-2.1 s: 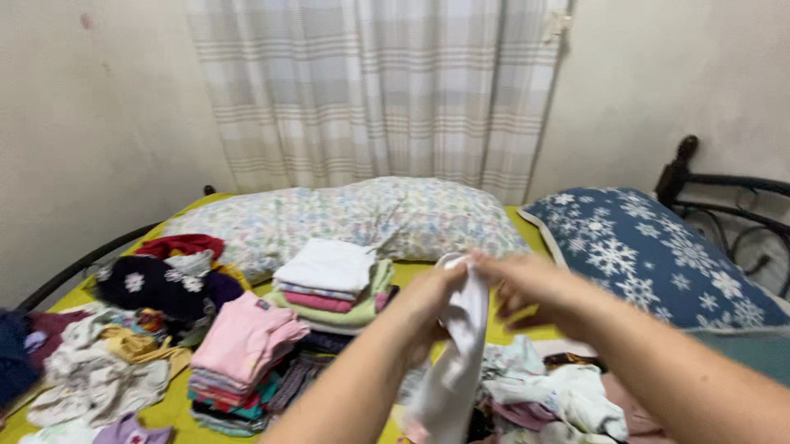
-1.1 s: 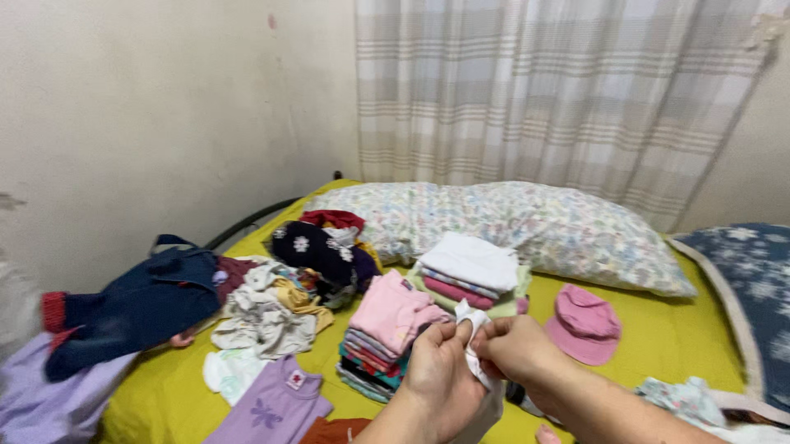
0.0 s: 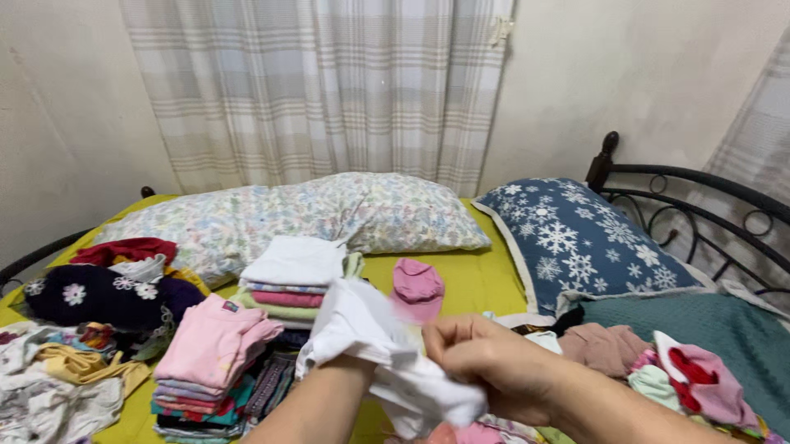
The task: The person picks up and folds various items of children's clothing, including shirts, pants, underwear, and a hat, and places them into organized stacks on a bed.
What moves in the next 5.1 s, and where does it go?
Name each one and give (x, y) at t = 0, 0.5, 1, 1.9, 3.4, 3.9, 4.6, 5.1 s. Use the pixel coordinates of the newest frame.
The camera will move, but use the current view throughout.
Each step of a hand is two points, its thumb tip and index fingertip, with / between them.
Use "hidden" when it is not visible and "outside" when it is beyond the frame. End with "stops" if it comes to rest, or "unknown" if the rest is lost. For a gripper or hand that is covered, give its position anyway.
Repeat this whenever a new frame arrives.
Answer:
plain white tank top: (383, 358) (517, 367) (463, 263) (427, 261) (469, 284) (472, 273) (613, 369) (594, 374)
left hand: (441, 288)/(458, 288) (462, 274)/(482, 276) (453, 256)/(456, 215) (351, 192)/(428, 208) (394, 245)/(392, 241) (400, 220)/(399, 213) (591, 401)/(602, 389) (520, 370)/(495, 372)
right hand: (441, 375)/(454, 371) (539, 338)/(520, 324) (491, 265)/(478, 268) (528, 315)/(529, 303) (570, 233)/(563, 226) (591, 223)/(580, 218) (702, 359)/(692, 355) (658, 441)/(687, 438)

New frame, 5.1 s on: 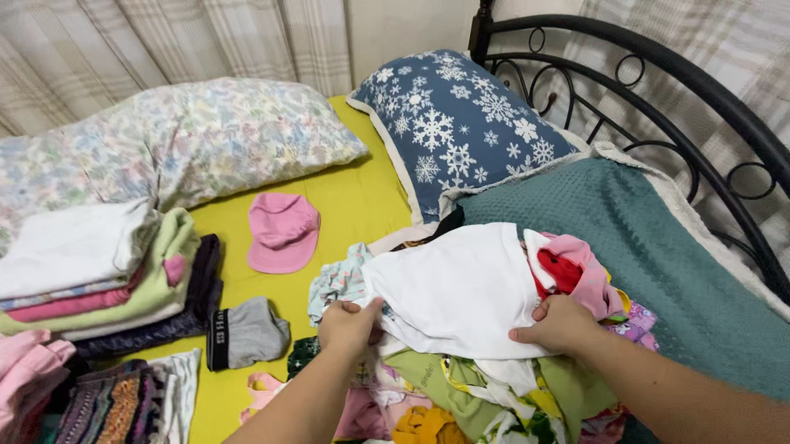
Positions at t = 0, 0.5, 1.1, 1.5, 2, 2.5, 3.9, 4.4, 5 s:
plain white tank top: (457, 290) (446, 292) (437, 297) (441, 304) (440, 293) (454, 266) (443, 271) (420, 271) (372, 292)
left hand: (381, 309)/(358, 316) (342, 299)/(355, 301) (423, 342)/(407, 337) (412, 389)/(417, 362) (411, 348)/(417, 337) (410, 278)/(398, 271) (351, 292)/(361, 281) (389, 291)/(402, 270) (348, 292)/(315, 269)
right hand: (515, 341)/(542, 326) (516, 352)/(544, 338) (514, 347)/(533, 341) (535, 348)/(549, 339) (537, 346)/(532, 330) (513, 260)/(513, 258) (514, 253)/(517, 257) (446, 230)/(437, 250) (390, 284)/(391, 280)

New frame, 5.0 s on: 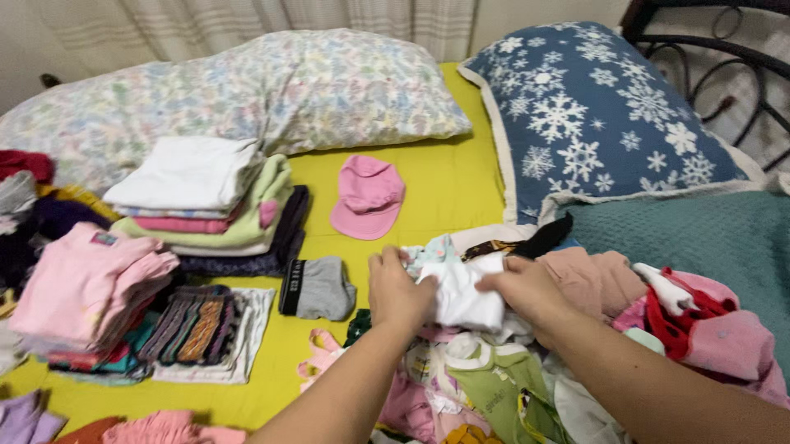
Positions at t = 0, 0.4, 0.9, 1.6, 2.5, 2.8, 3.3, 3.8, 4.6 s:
plain white tank top: (464, 294) (303, 297) (108, 277) (104, 270) (73, 270) stops
white T-shirt with blue print: hidden (472, 280) (472, 280) (472, 280) (472, 280) (470, 293) (413, 276) (400, 263) (580, 284)
left hand: (433, 282)/(406, 250) (305, 272)/(333, 284) (122, 257)/(161, 255) (116, 291)/(125, 257) (272, 289)/(276, 236) (366, 302)/(368, 252) (404, 253)/(442, 198) (362, 161)/(370, 151) (522, 100)/(533, 91)
right hand: (480, 288)/(480, 282) (331, 359)/(314, 337) (143, 280)/(150, 277) (126, 298)/(155, 264) (417, 316)/(428, 307) (503, 304)/(526, 298) (448, 257)/(440, 246) (482, 210)/(490, 180) outside

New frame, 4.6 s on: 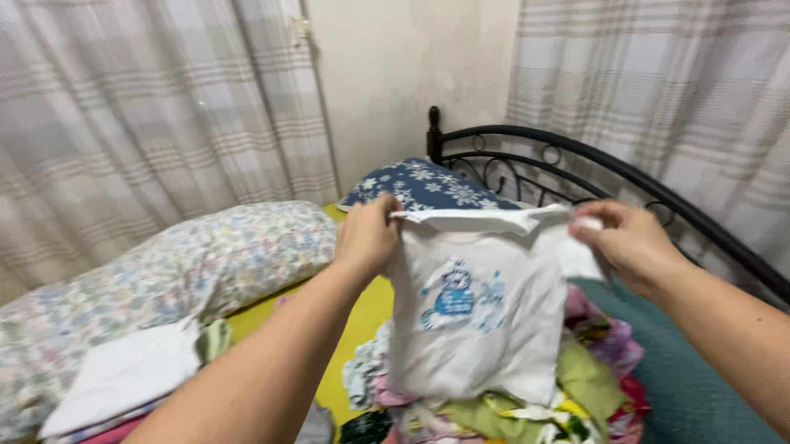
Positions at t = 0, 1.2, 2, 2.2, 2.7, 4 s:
white T-shirt with blue print: (475, 302) (456, 371) (477, 358) (470, 362) (476, 364) (470, 329)
left hand: (397, 220)/(399, 214) outside (442, 433)/(436, 424) (429, 412)/(418, 409) (445, 423)/(444, 420) (414, 429)/(412, 437)
right hand: (572, 231)/(571, 220) (546, 393)/(513, 363) (534, 391)/(521, 370) (526, 378)/(520, 364) (549, 347)/(548, 344) (519, 321)/(509, 299)

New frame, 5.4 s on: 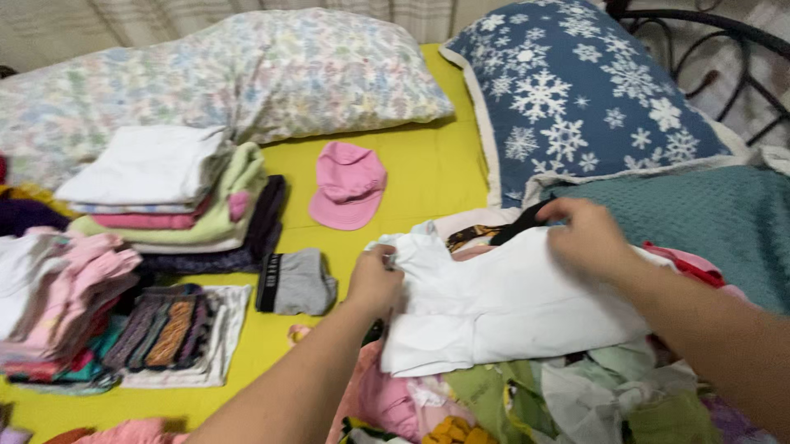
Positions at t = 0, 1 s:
left hand: (399, 269)/(392, 248) (415, 321)/(403, 294)
right hand: (551, 241)/(541, 225) (611, 270)/(616, 258)

